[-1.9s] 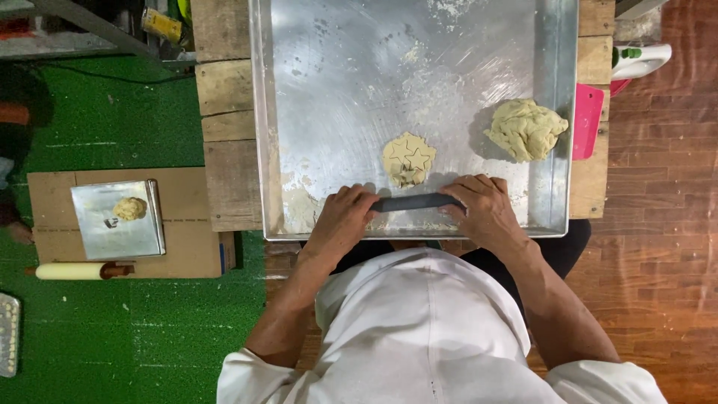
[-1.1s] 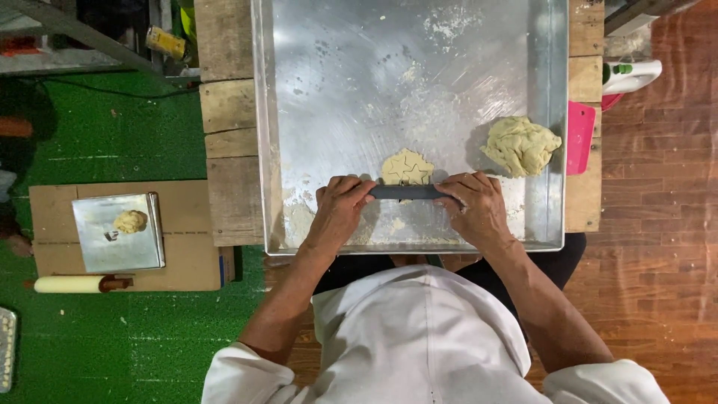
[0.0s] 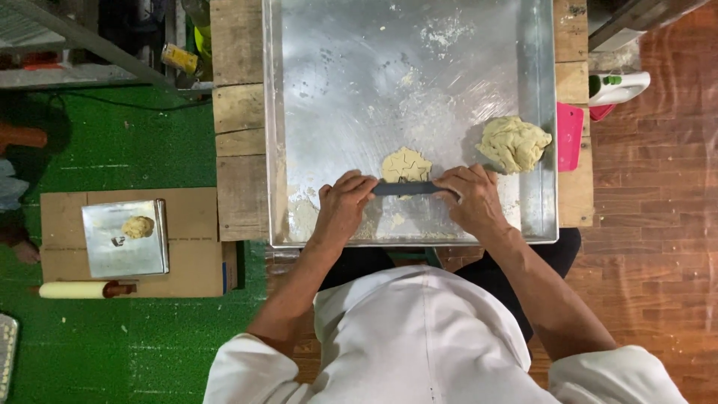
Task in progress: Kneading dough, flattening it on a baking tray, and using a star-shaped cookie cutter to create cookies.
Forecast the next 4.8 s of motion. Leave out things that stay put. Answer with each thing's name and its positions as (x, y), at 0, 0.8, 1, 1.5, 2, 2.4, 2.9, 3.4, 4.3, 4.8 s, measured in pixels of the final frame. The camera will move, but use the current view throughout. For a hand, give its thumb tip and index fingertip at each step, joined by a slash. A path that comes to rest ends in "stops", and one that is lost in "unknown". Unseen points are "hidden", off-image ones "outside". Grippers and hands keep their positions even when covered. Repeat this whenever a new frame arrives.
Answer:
dark grey rolling pin: (406, 189) (410, 196) (412, 209) (419, 220) (418, 217) (417, 224) stops
metal star cookie cutter: (406, 185) (406, 185) (406, 185) (404, 188) (422, 193) (467, 193) (474, 184) stops
left hand: (376, 190)/(379, 183) (374, 201)/(373, 192) (380, 216)/(381, 205) (383, 209)/(381, 202) (383, 207)/(382, 200) (379, 192)/(379, 186) (380, 187)/(380, 181) (389, 199)/(387, 191) (392, 156)/(395, 148) (392, 164)/(396, 165)
right hand: (436, 191)/(436, 185) (436, 200)/(440, 191) (439, 211)/(438, 201) (410, 197)/(410, 181) (413, 190)/(418, 178) (468, 199)/(477, 180) (422, 201)/(424, 195) (414, 211)/(404, 206) (411, 159)/(408, 156) (410, 166)/(408, 155)

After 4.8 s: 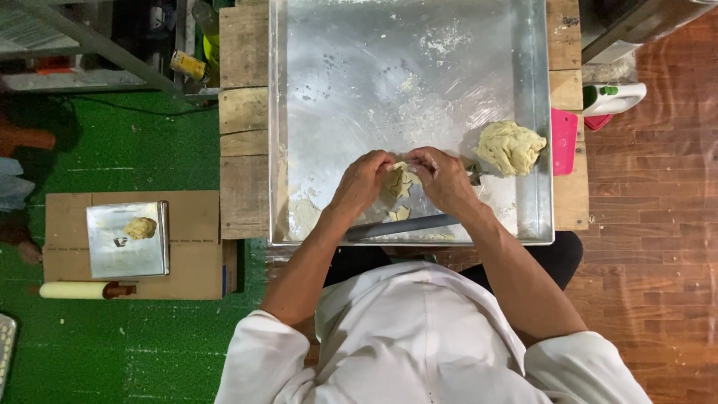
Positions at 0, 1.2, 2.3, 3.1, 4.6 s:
flattened dough sheet with star cuts: (399, 177) (392, 200) (392, 208) stops
star-shaped dough cookie: (416, 171) (416, 171) (408, 173) (410, 175) (375, 92)
left hand: (392, 165)/(396, 166) (382, 193)/(385, 186) (381, 193)/(383, 188) (385, 190)/(388, 185) (259, 94)/(255, 86)
right hand: (409, 167)/(407, 156) (422, 202)/(416, 198) (418, 170)/(414, 163) (417, 174)/(412, 160) (391, 96)/(386, 90)

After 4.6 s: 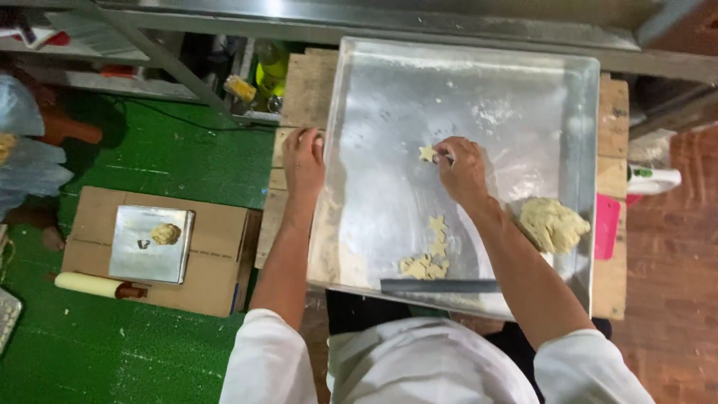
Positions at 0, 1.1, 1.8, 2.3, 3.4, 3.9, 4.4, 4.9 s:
star-shaped dough cookie: (427, 153) (359, 70) stops
right hand: (440, 157)/(437, 151) (371, 75)/(368, 67) (370, 70)/(366, 65) (370, 70)/(366, 64) (370, 69)/(367, 65) (372, 69)/(366, 64) (404, 138)/(394, 130) (450, 225)/(436, 215)

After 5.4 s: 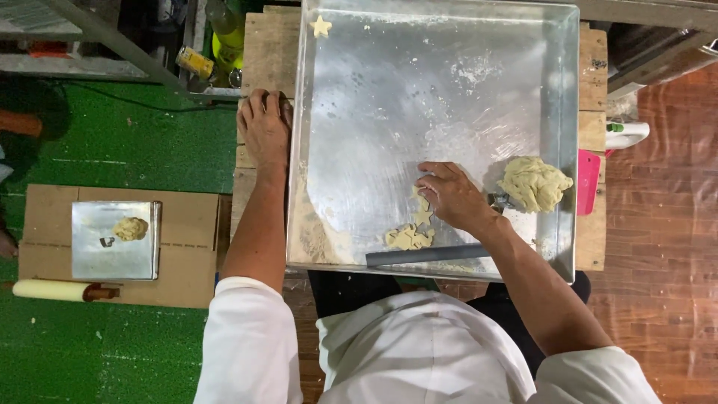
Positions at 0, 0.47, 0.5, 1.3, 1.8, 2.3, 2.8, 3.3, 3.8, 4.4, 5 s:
star-shaped dough cookie: (420, 192) (420, 195) (420, 195) (411, 175) (408, 178) (412, 186) (413, 186) (411, 181) (376, 77) (344, 28) (341, 24)
small dough scrap: (423, 204) (423, 204) (423, 204) (412, 188) (422, 187) hidden hidden hidden (437, 193) stops
right hand: (422, 190)/(417, 187) (422, 195)/(419, 188) (422, 195)/(419, 189) (423, 175)/(421, 163) (422, 188)/(420, 184) (431, 194)/(419, 190) (434, 188)/(427, 182) (421, 176)/(420, 177) (390, 80)/(388, 75) (358, 30)/(355, 26) (357, 26)/(353, 21)

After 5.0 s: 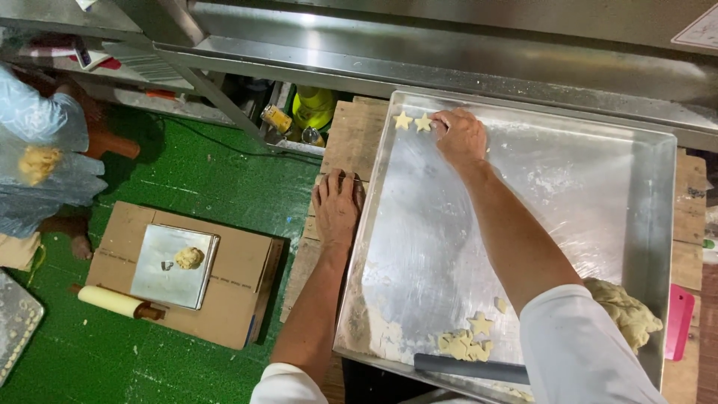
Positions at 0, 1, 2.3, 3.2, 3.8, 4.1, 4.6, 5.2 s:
star-shaped dough cookie: (480, 324) (480, 324) (480, 324) (474, 320) (477, 299) (481, 274) (458, 145) (444, 126)
right hand: (437, 124)/(433, 120) (464, 177)/(458, 174) (490, 327)/(492, 317) (483, 324)/(484, 319) (490, 299)/(483, 294) (491, 272)/(491, 268) (469, 151)/(467, 144) (454, 131)/(452, 126)

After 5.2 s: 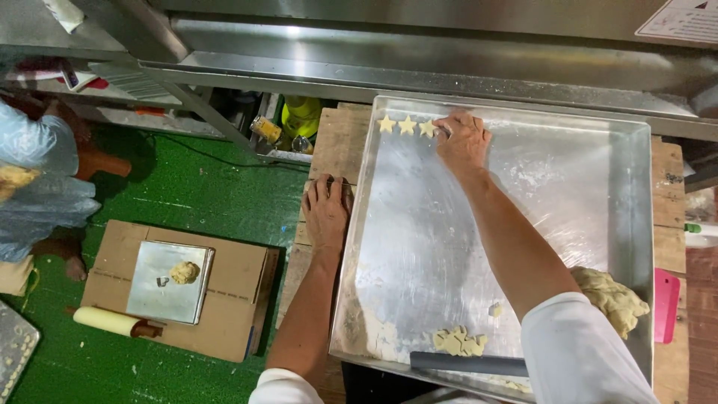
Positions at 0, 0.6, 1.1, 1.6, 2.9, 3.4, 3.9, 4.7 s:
flattened dough sheet with star cuts: (459, 341) (459, 341) (459, 341) (459, 341) (459, 341) (459, 341) (459, 341) (514, 321)
left hand: (346, 193)/(340, 180) (347, 194)/(339, 180) (344, 192)/(340, 179) (347, 192)/(341, 179) (347, 193)/(341, 182) (340, 190)/(337, 185) (431, 305)/(439, 290) (505, 340)/(519, 321)
right hand: (438, 134)/(435, 129) (439, 131)/(436, 127) (439, 129)/(436, 125) (441, 130)/(439, 125) (455, 143)/(453, 124) (490, 280)/(477, 269) (491, 318)/(488, 315) (602, 330)/(634, 308)

